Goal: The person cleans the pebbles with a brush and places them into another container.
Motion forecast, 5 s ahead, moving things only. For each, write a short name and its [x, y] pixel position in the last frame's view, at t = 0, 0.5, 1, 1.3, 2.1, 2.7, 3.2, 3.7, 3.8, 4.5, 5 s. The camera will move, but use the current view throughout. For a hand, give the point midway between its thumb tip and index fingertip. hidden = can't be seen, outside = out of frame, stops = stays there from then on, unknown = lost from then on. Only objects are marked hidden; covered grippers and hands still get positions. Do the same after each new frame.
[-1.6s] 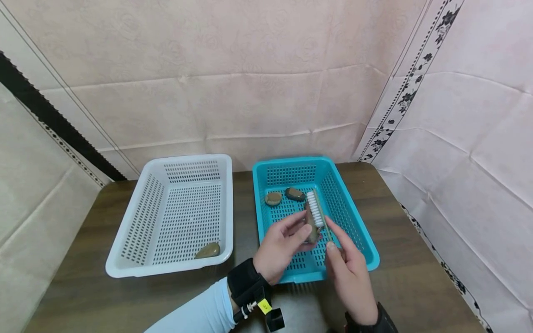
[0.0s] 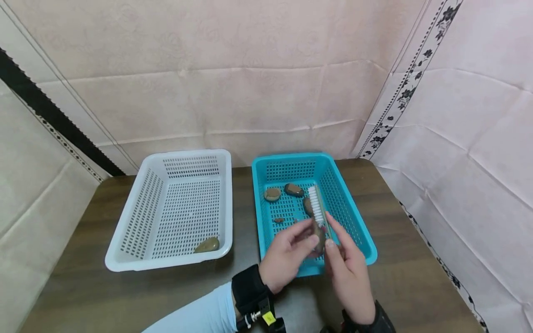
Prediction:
green brush with white bristles: [320, 211] [312, 216] [311, 220] [310, 210] [304, 224] [308, 226] [306, 228] stops
round reddish-brown pebble: [319, 238] [303, 225] [297, 217] [307, 237] [237, 188] [210, 183] [211, 207] [209, 221] [210, 222] [211, 227] [209, 227]
left hand: [312, 221] [301, 211] [295, 208] [300, 221] [235, 180] [211, 179] [210, 207] [209, 221] [209, 222] [210, 222] [222, 189]
right hand: [324, 226] [318, 234] [317, 236] [315, 230] [314, 242] [317, 243] [314, 246] stops

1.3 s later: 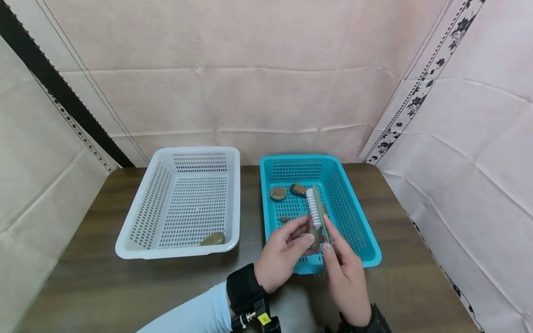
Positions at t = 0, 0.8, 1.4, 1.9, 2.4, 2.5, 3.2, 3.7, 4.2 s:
green brush with white bristles: [317, 211] [311, 224] [314, 226] [312, 228] [308, 229] [309, 229] [306, 231] [308, 228] [315, 229]
round reddish-brown pebble: [314, 236] [247, 185] [219, 179] [218, 203] [216, 216] [216, 217] [218, 222] stops
left hand: [307, 221] [244, 178] [220, 176] [218, 203] [216, 216] [216, 217] [216, 218] [230, 186] [264, 183]
right hand: [322, 230] [319, 242] [323, 243] [319, 246] [316, 247] [316, 247] [313, 249] [317, 247] [324, 248]

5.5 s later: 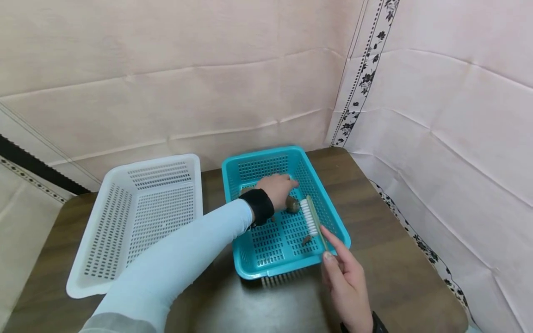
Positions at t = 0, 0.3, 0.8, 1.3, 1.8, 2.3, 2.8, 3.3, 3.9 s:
green brush with white bristles: [312, 220] [316, 220] [316, 223] [314, 223] [314, 223] [302, 227] [290, 226] [286, 225] [281, 221]
elongated olive-brown pebble: [291, 204] [291, 204] [294, 206] [293, 206] [290, 198] [269, 201] [267, 220] [271, 223] [265, 211]
left hand: [291, 193] [291, 199] [295, 201] [293, 203] [286, 206] [276, 207] [262, 214] [266, 216] [261, 207]
right hand: [321, 238] [324, 240] [325, 240] [324, 241] [322, 242] [311, 243] [299, 243] [295, 242] [288, 240]

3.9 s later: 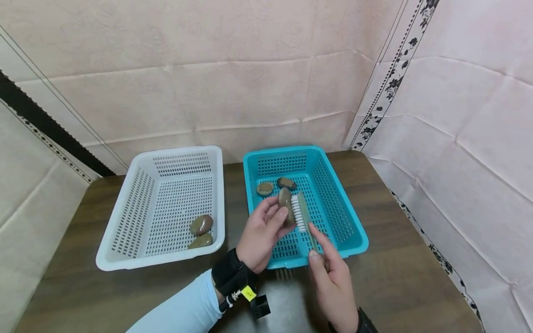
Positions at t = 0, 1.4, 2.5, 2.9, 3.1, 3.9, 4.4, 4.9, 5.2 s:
green brush with white bristles: [302, 217] [302, 210] [299, 215] [298, 213] [292, 223] [301, 223] [301, 220] [301, 212] [292, 223]
elongated olive-brown pebble: [286, 206] [288, 220] [283, 211] [285, 216] [274, 199] [283, 209] [283, 205] [287, 217] [272, 202]
left hand: [284, 202] [287, 214] [281, 205] [283, 208] [274, 198] [280, 205] [281, 200] [285, 213] [275, 204]
right hand: [309, 236] [305, 229] [303, 232] [304, 230] [298, 240] [304, 238] [306, 236] [303, 233] [294, 241]

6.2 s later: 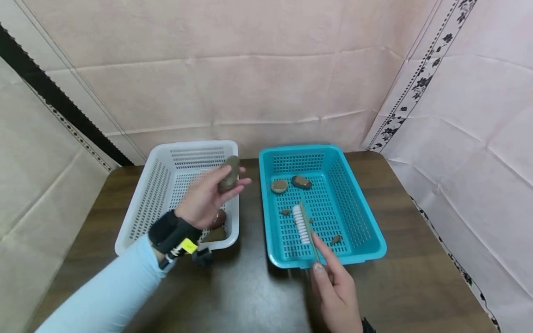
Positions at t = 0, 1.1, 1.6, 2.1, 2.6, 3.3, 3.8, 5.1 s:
green brush with white bristles: [304, 228] [317, 233] [317, 231] [325, 232] [331, 237] [337, 239] [337, 242] [311, 229]
elongated olive-brown pebble: [229, 174] [218, 196] [217, 202] stops
small oval tan pebble: [279, 186] [279, 186] [279, 186] [279, 186] [279, 186] hidden hidden [294, 210]
left hand: [232, 167] [217, 198] [219, 193] [254, 167] [290, 175] [281, 186] [289, 187] [295, 205]
right hand: [313, 246] [324, 252] [325, 250] [332, 250] [338, 256] [344, 258] [345, 261] [320, 247]

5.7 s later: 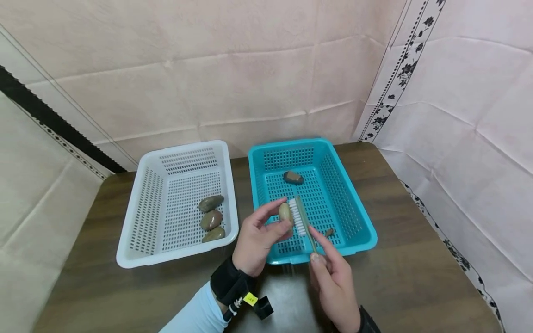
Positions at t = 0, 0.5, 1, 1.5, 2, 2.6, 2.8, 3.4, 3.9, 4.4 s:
green brush with white bristles: [301, 222] [292, 219] [283, 216] [280, 219] [292, 216] [305, 210] [310, 213] [309, 214] [304, 223] [303, 219]
small oval tan pebble: [286, 216] [276, 211] [270, 220] [262, 221] [278, 221] [291, 203] [295, 206] [294, 203] [287, 207] [286, 216]
left hand: [283, 207] [272, 204] [269, 213] [260, 214] [275, 212] [288, 196] [294, 201] [292, 196] [284, 198] [289, 211]
right hand: [309, 238] [298, 235] [293, 232] [291, 235] [300, 233] [309, 229] [316, 231] [310, 233] [307, 241] [308, 232]

